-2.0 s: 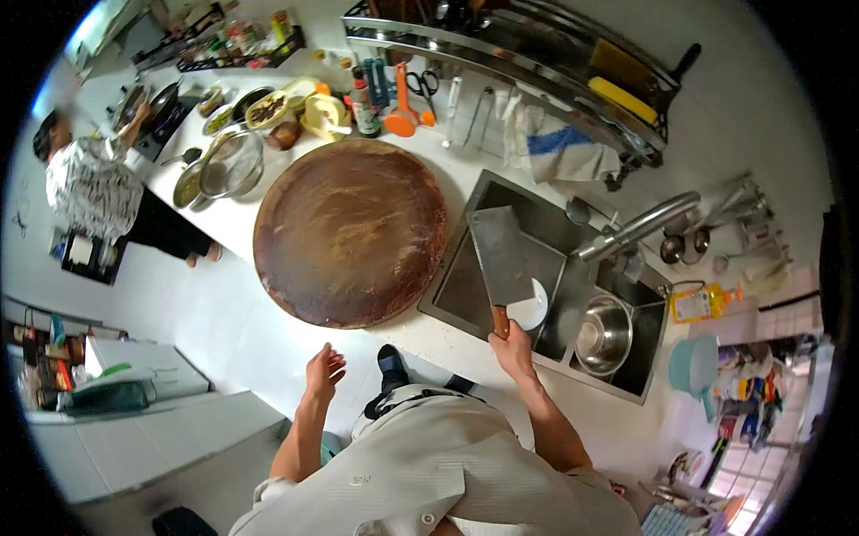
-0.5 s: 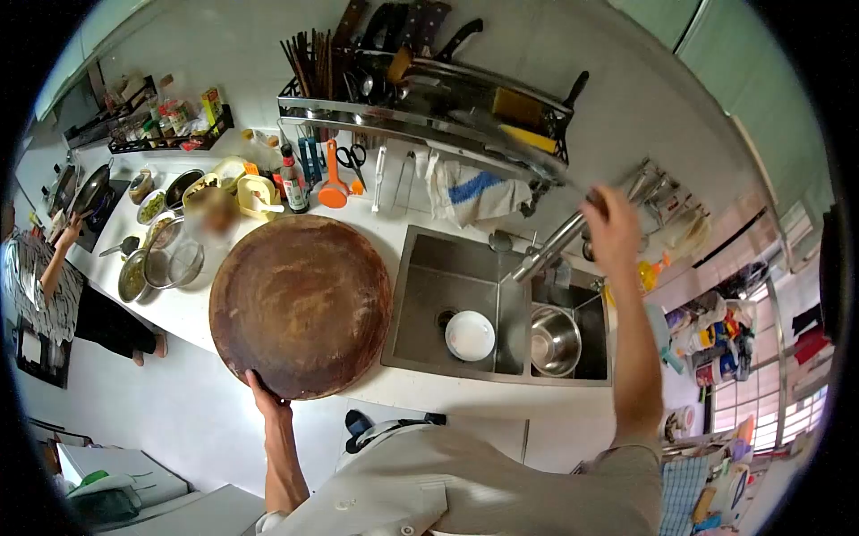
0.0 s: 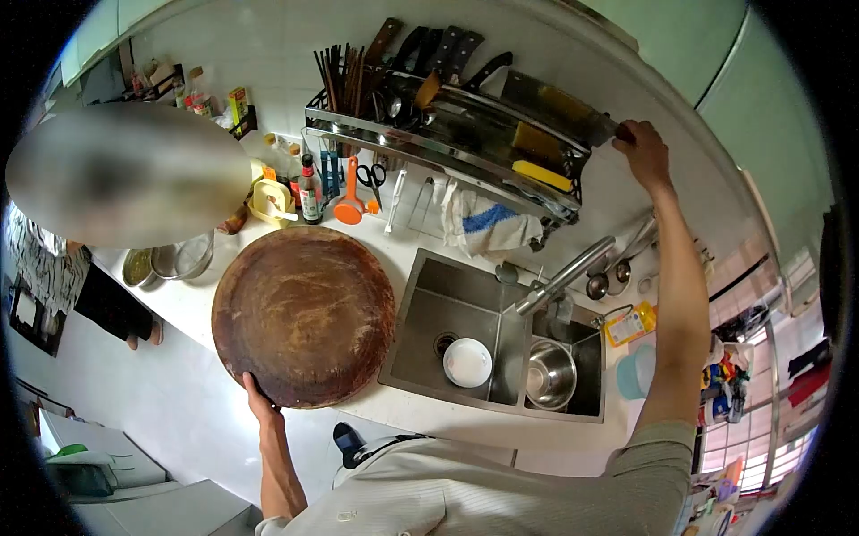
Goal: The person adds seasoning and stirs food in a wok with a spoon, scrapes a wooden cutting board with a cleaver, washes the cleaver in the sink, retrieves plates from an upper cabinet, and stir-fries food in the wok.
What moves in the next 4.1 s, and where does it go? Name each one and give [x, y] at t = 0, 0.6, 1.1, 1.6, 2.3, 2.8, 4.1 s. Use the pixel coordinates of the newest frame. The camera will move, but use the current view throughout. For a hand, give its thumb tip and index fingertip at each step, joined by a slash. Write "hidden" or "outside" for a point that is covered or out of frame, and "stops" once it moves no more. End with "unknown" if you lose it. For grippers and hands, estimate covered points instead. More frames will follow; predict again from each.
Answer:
cleaver with wooden handle: [569, 114] [562, 119] [518, 122] [540, 120] stops
round wooden cutting board: [303, 316] [303, 316] [305, 318] [302, 320] [296, 297] [346, 207] [369, 204]
left hand: [244, 374]/[258, 367] [244, 375]/[258, 367] [246, 373]/[263, 368] [250, 377]/[267, 376] [257, 318]/[246, 318] [274, 129]/[265, 126] [256, 174]/[273, 175]
right hand: [617, 139]/[622, 126] [593, 112]/[593, 96] [535, 118]/[533, 110] [351, 412]/[328, 393] [383, 352]/[395, 280] [422, 221]/[446, 178] [468, 271]/[459, 271]

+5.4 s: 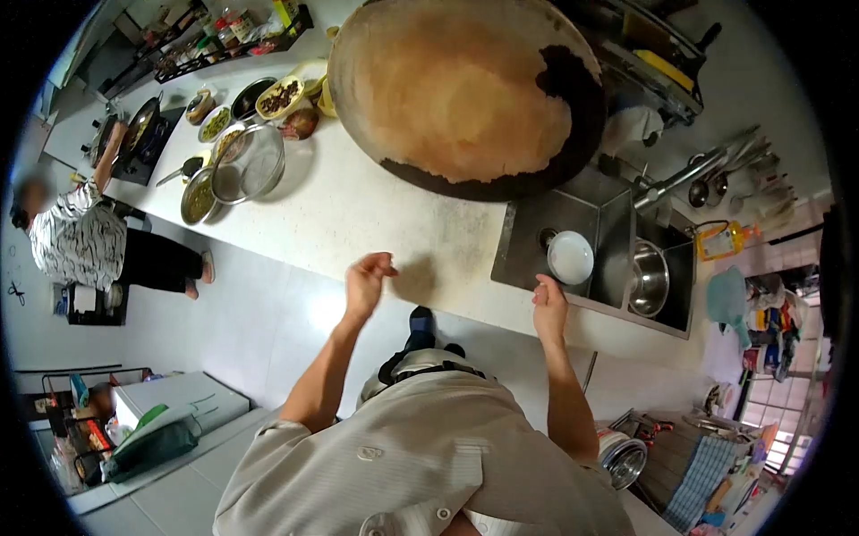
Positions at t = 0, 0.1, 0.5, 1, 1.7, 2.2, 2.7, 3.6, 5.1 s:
left hand: [385, 264]/[391, 260] [400, 314]/[412, 304] [392, 367]/[396, 372] [325, 384]/[329, 377] [214, 261]/[204, 241] unknown
right hand: [543, 290]/[539, 283] [534, 310]/[526, 296] [426, 360]/[425, 356] [409, 370]/[414, 370] [323, 252]/[325, 235] [291, 30]/outside unknown

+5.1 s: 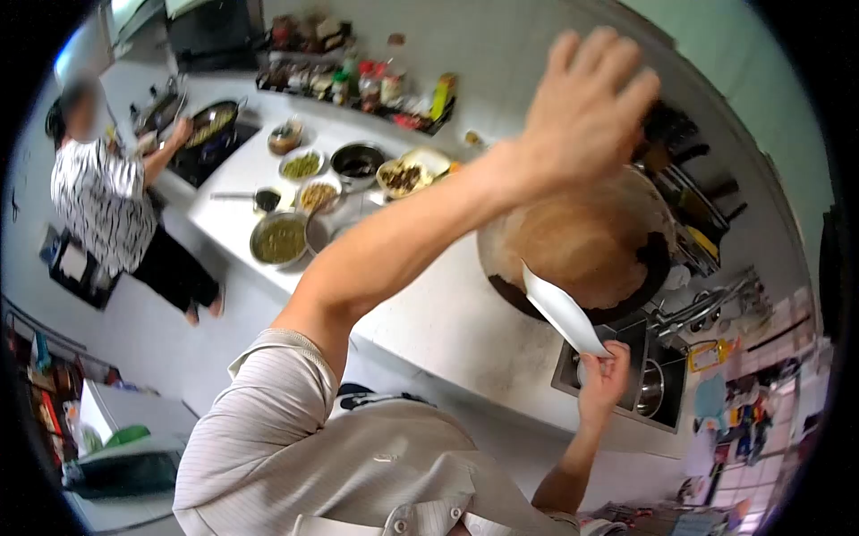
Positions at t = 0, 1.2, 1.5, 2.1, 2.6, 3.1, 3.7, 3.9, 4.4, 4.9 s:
white square plate with fish pattern: [561, 312] [231, 184] [236, 167] [245, 169] stops
left hand: [631, 128]/[647, 89] [188, 269]/[188, 266] [176, 237]/[178, 235] [181, 214]/[183, 211] [195, 182]/[196, 184] [179, 163]/[179, 157] [188, 163]/[187, 159] [183, 159]/[181, 157] [221, 119]/[226, 106] [293, 77]/[292, 79]
right hand: [585, 357]/[602, 348] [230, 182]/[232, 174] [234, 170]/[236, 164] [239, 188]/[238, 184] [227, 183]/[230, 175] [209, 195]/[211, 190] [200, 199]/[200, 195] [204, 199]/[205, 195] [217, 190]/[219, 182] [235, 230]/[243, 220]

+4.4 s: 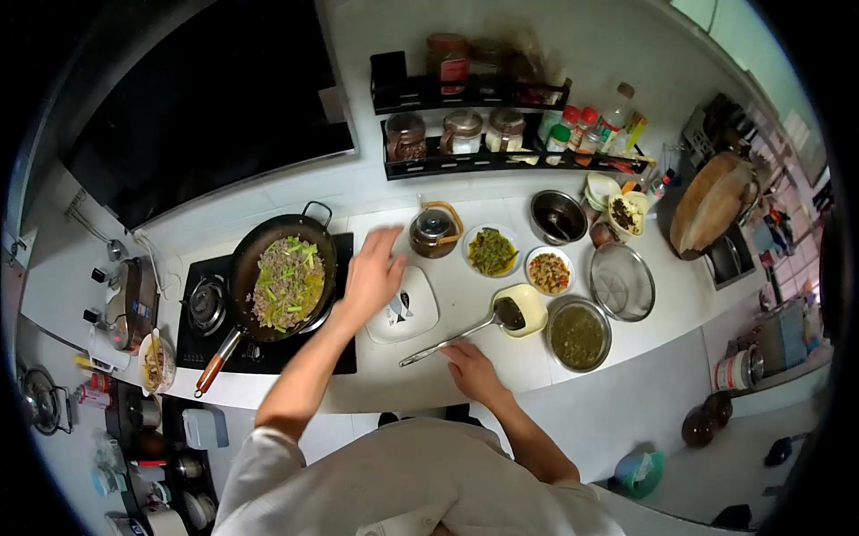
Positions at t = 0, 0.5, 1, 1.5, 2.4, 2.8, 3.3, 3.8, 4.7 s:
long metal spatula: [464, 334] [464, 334] [464, 334] [464, 334] [464, 334] [464, 334] [457, 325] [464, 322] [301, 242]
left hand: [402, 258]/[400, 230] [451, 139]/[443, 141] [464, 132]/[464, 139] [448, 257]/[436, 245] [461, 138]/[448, 128] [471, 301]/[469, 292] [396, 389]/[394, 383] [303, 365]/[299, 356] [219, 378]/[211, 365]
right hand: [453, 361]/[447, 349] [512, 379]/[509, 362] [505, 379]/[501, 365] [487, 382]/[483, 373] [492, 375]/[489, 369] [481, 356]/[473, 345] [445, 337]/[438, 329] [452, 316]/[456, 309] [292, 226]/[297, 237]

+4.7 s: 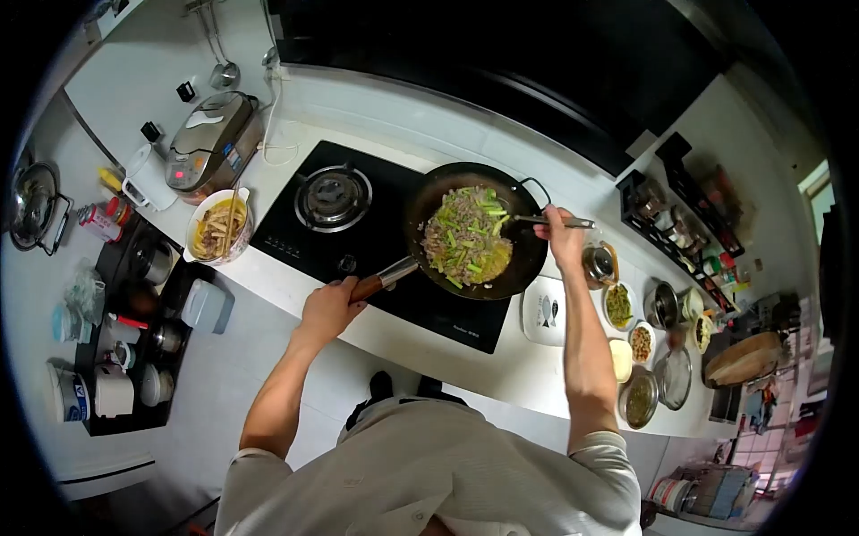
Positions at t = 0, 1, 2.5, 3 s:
long metal spatula: [534, 218] [544, 222] [455, 289] [536, 223]
left hand: [364, 305]/[356, 284] [374, 316]/[363, 300] [398, 325]/[393, 323] [397, 332]/[394, 325]
right hand: [548, 205]/[540, 214] [563, 200]/[559, 218] [464, 294]/[459, 292] [550, 210]/[543, 220]

